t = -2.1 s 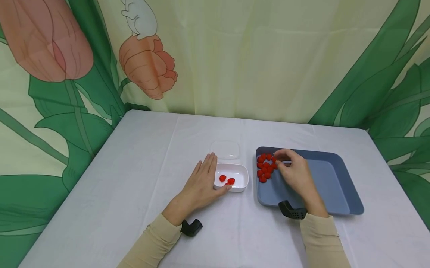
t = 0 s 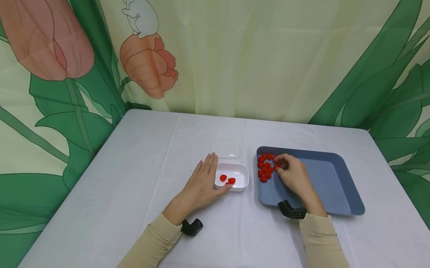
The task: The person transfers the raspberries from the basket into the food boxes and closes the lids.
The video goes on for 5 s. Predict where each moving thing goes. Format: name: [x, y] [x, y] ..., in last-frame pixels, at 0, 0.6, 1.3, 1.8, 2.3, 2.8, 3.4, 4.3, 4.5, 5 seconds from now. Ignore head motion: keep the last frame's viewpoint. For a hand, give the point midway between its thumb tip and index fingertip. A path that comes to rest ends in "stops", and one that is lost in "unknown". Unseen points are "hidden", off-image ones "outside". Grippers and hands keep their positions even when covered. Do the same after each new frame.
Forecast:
red raspberry: [277, 165] [277, 165] [278, 164] [279, 163] [279, 161] [278, 159] [277, 157] [268, 157] [265, 157] [258, 160]
right hand: [279, 166] [280, 165] [280, 164] [282, 163] [282, 161] [281, 159] [279, 156] [271, 157] [269, 157] [260, 159]

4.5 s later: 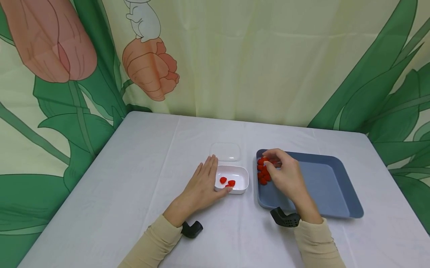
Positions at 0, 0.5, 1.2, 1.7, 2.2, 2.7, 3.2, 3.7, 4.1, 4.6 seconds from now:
red raspberry: [265, 159] [258, 162] [250, 166] [244, 169] [236, 169] [231, 172] [229, 174] stops
right hand: [268, 160] [260, 161] [252, 166] [245, 168] [235, 171] [230, 174] [229, 176] [229, 175] [233, 171] [247, 164]

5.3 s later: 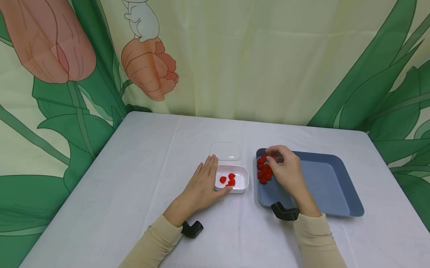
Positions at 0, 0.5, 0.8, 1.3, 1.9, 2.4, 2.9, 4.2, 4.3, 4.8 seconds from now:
right hand: [271, 155] [276, 154] [277, 156] [277, 159] [276, 161] [277, 162] [277, 163] [279, 162] [280, 161] [282, 158]

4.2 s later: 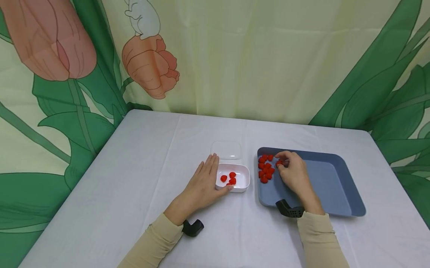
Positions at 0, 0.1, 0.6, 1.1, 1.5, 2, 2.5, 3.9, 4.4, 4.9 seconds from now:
red raspberry: [280, 162] [280, 161] [281, 159] [280, 156] [277, 153] [268, 153] [262, 156] [241, 166] [234, 171] [228, 172]
right hand: [281, 161] [281, 161] [283, 157] [283, 155] [280, 152] [271, 153] [264, 155] [240, 167] [232, 173] [234, 170]

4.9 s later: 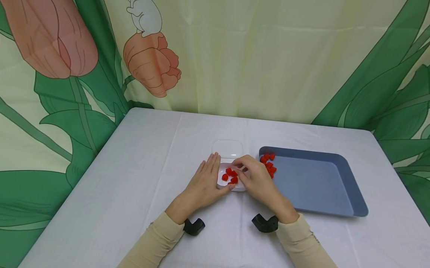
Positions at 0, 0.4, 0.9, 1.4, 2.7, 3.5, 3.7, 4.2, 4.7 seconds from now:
right hand: [235, 169] [243, 165] [255, 159] [268, 155] [280, 158] [281, 161] [280, 163] [278, 165] [277, 168]

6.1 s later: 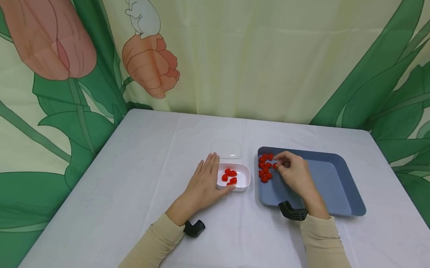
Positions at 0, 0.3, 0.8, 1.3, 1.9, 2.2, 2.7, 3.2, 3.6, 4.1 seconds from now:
red raspberry: [275, 166] [276, 164] [276, 161] [274, 160] [267, 160] [263, 160] [255, 163] [248, 166] [244, 170] [242, 173]
right hand: [279, 163] [279, 161] [277, 159] [275, 159] [268, 159] [265, 158] [256, 162] [249, 166] [243, 169] [239, 175]

